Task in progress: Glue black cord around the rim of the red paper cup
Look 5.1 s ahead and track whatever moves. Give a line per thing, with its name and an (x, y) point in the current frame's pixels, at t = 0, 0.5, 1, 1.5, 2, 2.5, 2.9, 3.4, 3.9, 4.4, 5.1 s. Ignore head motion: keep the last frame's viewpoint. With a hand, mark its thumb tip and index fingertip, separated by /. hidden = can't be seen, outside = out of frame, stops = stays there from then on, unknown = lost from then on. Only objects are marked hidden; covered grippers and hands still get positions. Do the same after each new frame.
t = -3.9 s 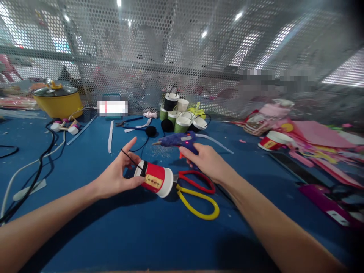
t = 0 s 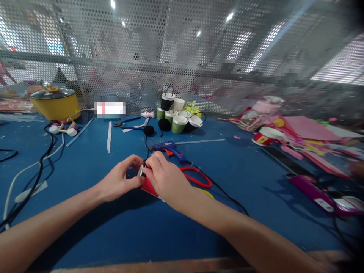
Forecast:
red paper cup: (149, 185) (161, 192) (159, 188) (156, 182) stops
blue hot glue gun: (169, 149) (168, 148) (167, 147) (174, 141) (185, 159) (183, 170) (183, 171) (183, 171) (185, 172) stops
black cord: (146, 161) (147, 160) (136, 161) (134, 158) stops
left hand: (143, 176)/(144, 170) (146, 188)/(153, 167) (146, 183)/(140, 141) (143, 179)/(138, 140) (141, 175)/(135, 137) (142, 173)/(134, 136) (142, 175)/(134, 136) (141, 179)/(139, 139) stops
right hand: (143, 167)/(146, 167) (141, 148)/(146, 152) (174, 153)/(177, 153) (177, 153)/(179, 154) (179, 173)/(182, 179) (179, 177)/(180, 186) (181, 178)/(178, 185) (180, 176)/(176, 180) (183, 178)/(181, 185) (183, 178)/(181, 187) (183, 178)/(181, 182)

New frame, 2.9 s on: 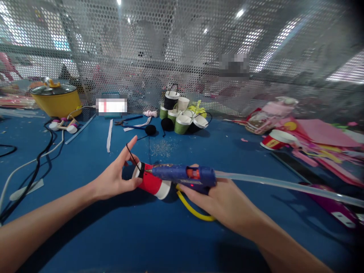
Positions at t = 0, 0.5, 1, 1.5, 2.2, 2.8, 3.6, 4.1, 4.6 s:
blue hot glue gun: (185, 175) (186, 175) (188, 177) (189, 176) (189, 176) (187, 174) (186, 170) (184, 150) (169, 148)
right hand: (183, 183)/(179, 191) (182, 181)/(177, 184) (185, 183)/(183, 191) (186, 184)/(183, 193) (186, 183)/(182, 187) (185, 180)/(183, 190) (184, 177)/(185, 189) (180, 161)/(186, 165) (170, 148)/(176, 152)

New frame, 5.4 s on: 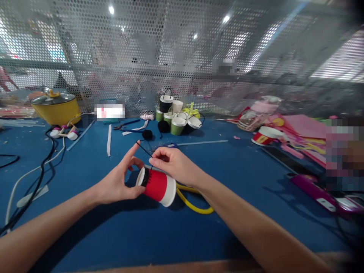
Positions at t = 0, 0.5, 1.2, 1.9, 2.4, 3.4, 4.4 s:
red paper cup: (156, 186) (159, 191) (158, 190) (153, 194) (150, 193) (162, 204) (159, 188)
black cord: (144, 149) (145, 154) (146, 156) (145, 163) (144, 165) (154, 155) (132, 157)
black yarn ball: (147, 134) (147, 134) (147, 134) (147, 134) (147, 134) (147, 127) (151, 120)
left hand: (143, 186)/(139, 142) (142, 192)/(140, 144) (147, 180)/(146, 152) (149, 184)/(145, 178) (145, 183)/(144, 177) (145, 197)/(155, 174) (143, 183)/(132, 138)
right hand: (148, 160)/(153, 163) (146, 164)/(151, 169) (151, 163)/(155, 169) (148, 169)/(150, 175) (145, 172)/(146, 174) (141, 115)/(140, 116) (176, 143)/(179, 143)

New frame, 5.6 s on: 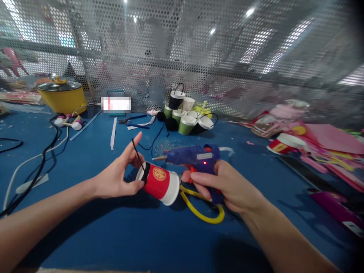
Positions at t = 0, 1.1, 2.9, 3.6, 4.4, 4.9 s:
blue hot glue gun: (192, 158) (192, 180) hidden (197, 179) (199, 177) (193, 165)
right hand: (187, 173)/(184, 179) (185, 186)/(181, 193) unknown

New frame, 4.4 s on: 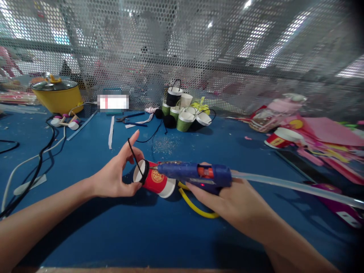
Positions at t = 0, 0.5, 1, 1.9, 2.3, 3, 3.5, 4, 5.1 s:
red paper cup: (155, 179) (156, 179) (155, 178) (159, 189) (163, 192) (165, 193) (159, 189) (152, 188) (165, 201)
blue hot glue gun: (196, 173) (190, 162) (177, 142) (179, 147) (181, 151) stops
black cord: (134, 152) (134, 153) (133, 152) (149, 145) (154, 146) (159, 155) (158, 154) (154, 159) (151, 161)
left hand: (140, 181)/(139, 130) (139, 182)/(139, 131) (139, 178)/(136, 131) (143, 185)/(143, 135) (143, 190)/(146, 138) (146, 192)/(149, 139) (151, 189)/(150, 146) (146, 184)/(149, 146) (148, 202)/(163, 176)
right hand: (193, 181)/(184, 186) (182, 170)/(189, 182) (176, 146)/(182, 157) (155, 157)/(160, 160) (155, 157)/(160, 161) (155, 161)/(162, 168) (155, 164)/(158, 169) (149, 168)/(151, 172) (146, 151)/(153, 157)

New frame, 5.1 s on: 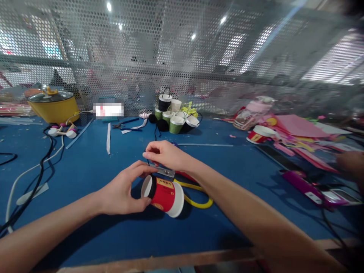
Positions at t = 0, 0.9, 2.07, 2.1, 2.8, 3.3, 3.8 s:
red paper cup: (163, 195) (131, 142) (154, 181) stops
blue hot glue gun: (173, 144) (177, 143) (186, 166) (186, 167) (187, 174) (188, 174) (186, 169)
black cord: (148, 162) (135, 127) (139, 143) (139, 143) (139, 143) (138, 143) (144, 143)
left hand: (148, 197)/(160, 173) (124, 151)/(123, 129) (141, 184)/(150, 158) (141, 184)/(150, 158) (141, 184)/(150, 158) (140, 184)/(151, 158) (140, 185)/(153, 160)
right hand: (143, 153)/(150, 157) (183, 153)/(182, 149) (181, 176)/(177, 179) (181, 177)/(178, 179) (184, 177)/(180, 184) (183, 180)/(180, 185) (181, 175)/(176, 176)

